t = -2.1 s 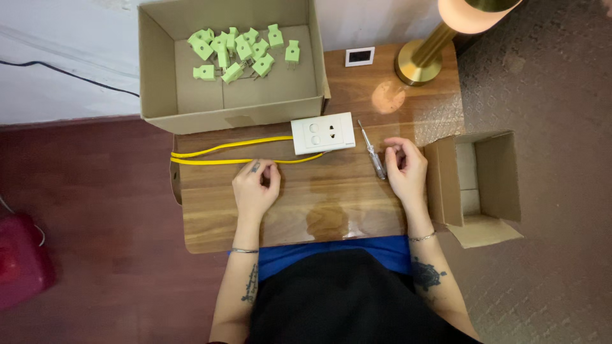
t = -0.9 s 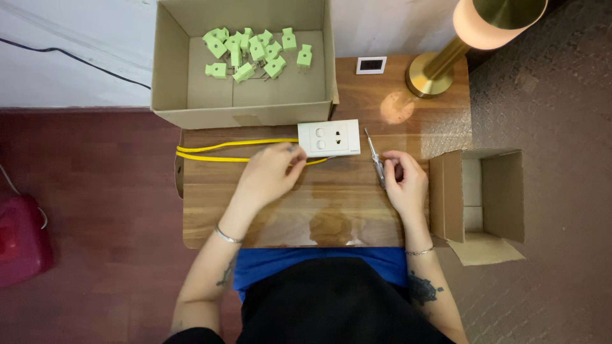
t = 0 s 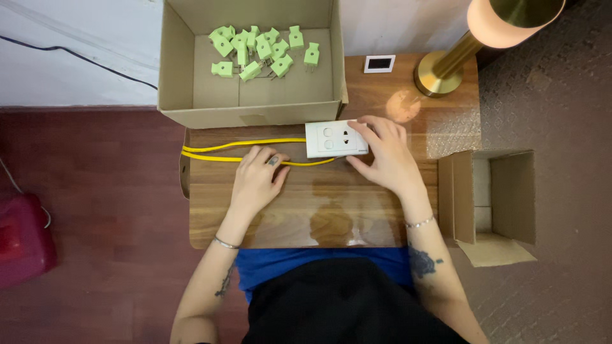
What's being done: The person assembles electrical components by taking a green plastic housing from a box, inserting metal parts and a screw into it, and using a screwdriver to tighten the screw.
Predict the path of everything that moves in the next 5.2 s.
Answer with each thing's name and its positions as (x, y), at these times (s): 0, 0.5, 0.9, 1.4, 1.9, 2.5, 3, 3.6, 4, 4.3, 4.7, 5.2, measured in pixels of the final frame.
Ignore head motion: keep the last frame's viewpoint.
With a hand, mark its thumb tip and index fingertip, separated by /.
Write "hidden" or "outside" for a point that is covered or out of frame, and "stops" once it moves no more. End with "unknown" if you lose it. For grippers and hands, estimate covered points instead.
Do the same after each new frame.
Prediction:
left hand: (287, 168)/(286, 161) (288, 162)/(293, 159) (298, 160)/(302, 158) (300, 158)/(304, 155) (299, 164)/(300, 159) (309, 161)/(308, 160) (307, 165)/(306, 160) (308, 165)/(307, 157) (302, 164)/(302, 155) (284, 147)/(289, 139) (265, 70)/(270, 71) (308, 55)/(306, 46)
right hand: (351, 162)/(349, 127) (344, 161)/(343, 120) (352, 160)/(349, 119) (350, 160)/(347, 119) (348, 160)/(347, 119) (348, 159)/(348, 119) (348, 160)/(348, 118) (348, 159)/(351, 114) (373, 161)/(380, 131) (379, 173)/(382, 151) (384, 171)/(385, 156) (390, 168)/(389, 155)

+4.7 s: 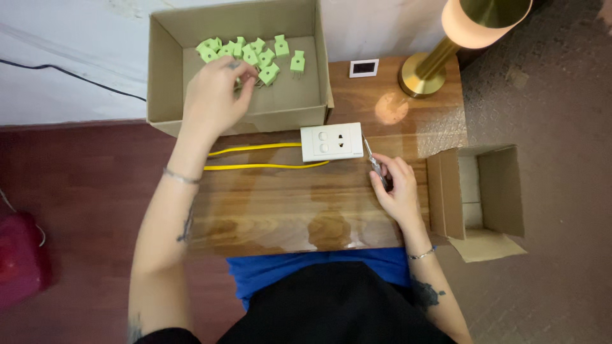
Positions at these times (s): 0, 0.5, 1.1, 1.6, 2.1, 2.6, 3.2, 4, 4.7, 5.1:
green two-pin plug: (297, 62) (297, 62) (298, 56) (299, 50) (308, 126) (329, 184) (336, 188) (333, 179) stops
left hand: (248, 81)/(253, 81) (292, 63)/(290, 55) (306, 65)/(294, 50) (295, 65)/(293, 33) (306, 147)/(309, 117) (326, 197)/(328, 175) (331, 200)/(335, 183) (330, 199)/(337, 188) (337, 193)/(334, 177) (336, 191)/(334, 176)

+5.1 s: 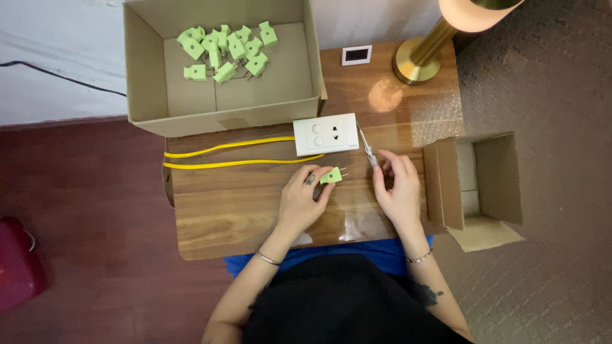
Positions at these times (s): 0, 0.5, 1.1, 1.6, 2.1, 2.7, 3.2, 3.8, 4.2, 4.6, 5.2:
clear-handled screwdriver: (370, 155) (370, 155) (370, 155) (383, 155) (389, 162) (348, 163) stops
right hand: (377, 169)/(379, 154) (581, 247)/(603, 268) (372, 164)/(384, 160) (382, 165)/(395, 168) (384, 158)/(393, 155) (341, 161)/(349, 152) stops

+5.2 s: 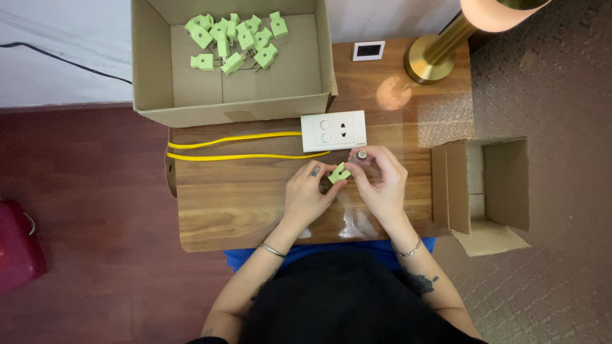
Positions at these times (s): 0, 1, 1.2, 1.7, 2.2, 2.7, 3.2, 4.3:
clear-handled screwdriver: (353, 162) (346, 174) (348, 173) (347, 175) (342, 173) (344, 170) (350, 174) (338, 174)
right hand: (346, 161)/(355, 154) (339, 174)/(337, 173) (345, 172)/(337, 171) (338, 182)/(345, 171) (340, 182)/(335, 161) (348, 170)/(340, 167) (335, 181)/(347, 169) (344, 173)/(327, 170)

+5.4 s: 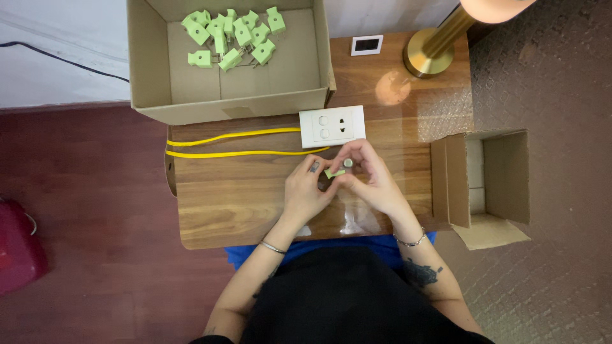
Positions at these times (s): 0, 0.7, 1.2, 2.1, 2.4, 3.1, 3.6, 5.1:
clear-handled screwdriver: (344, 165) (341, 163) (343, 166) (400, 160) (409, 142) (397, 140) stops
left hand: (341, 178)/(333, 169) (340, 178)/(332, 169) (338, 179)/(334, 167) (340, 178)/(333, 166) (340, 177)/(333, 166) (341, 176)/(333, 164) (339, 180)/(332, 160) (334, 192)/(333, 173)
right hand: (336, 177)/(338, 153) (346, 166)/(330, 153) (333, 173)/(336, 160) (397, 160)/(406, 151) (410, 150)/(418, 152) (396, 158)/(396, 154) (360, 169)/(357, 161) (348, 181)/(347, 167)

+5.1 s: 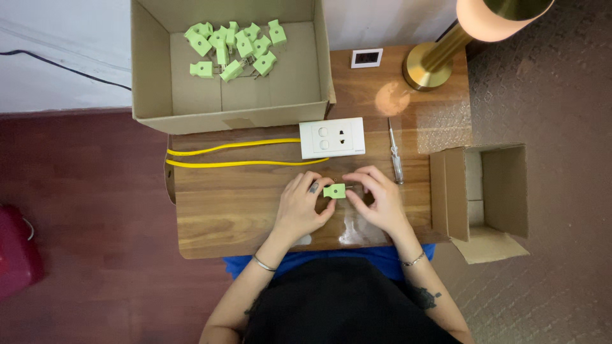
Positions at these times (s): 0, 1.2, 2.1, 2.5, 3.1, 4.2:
green plug cover: hidden hidden hidden (338, 191) (346, 175) (345, 175)
right hand: (347, 192)/(345, 178) (341, 199)/(339, 184) (341, 199)/(340, 185) (343, 198)/(342, 183) (357, 180)/(351, 169) (355, 181)/(348, 173)

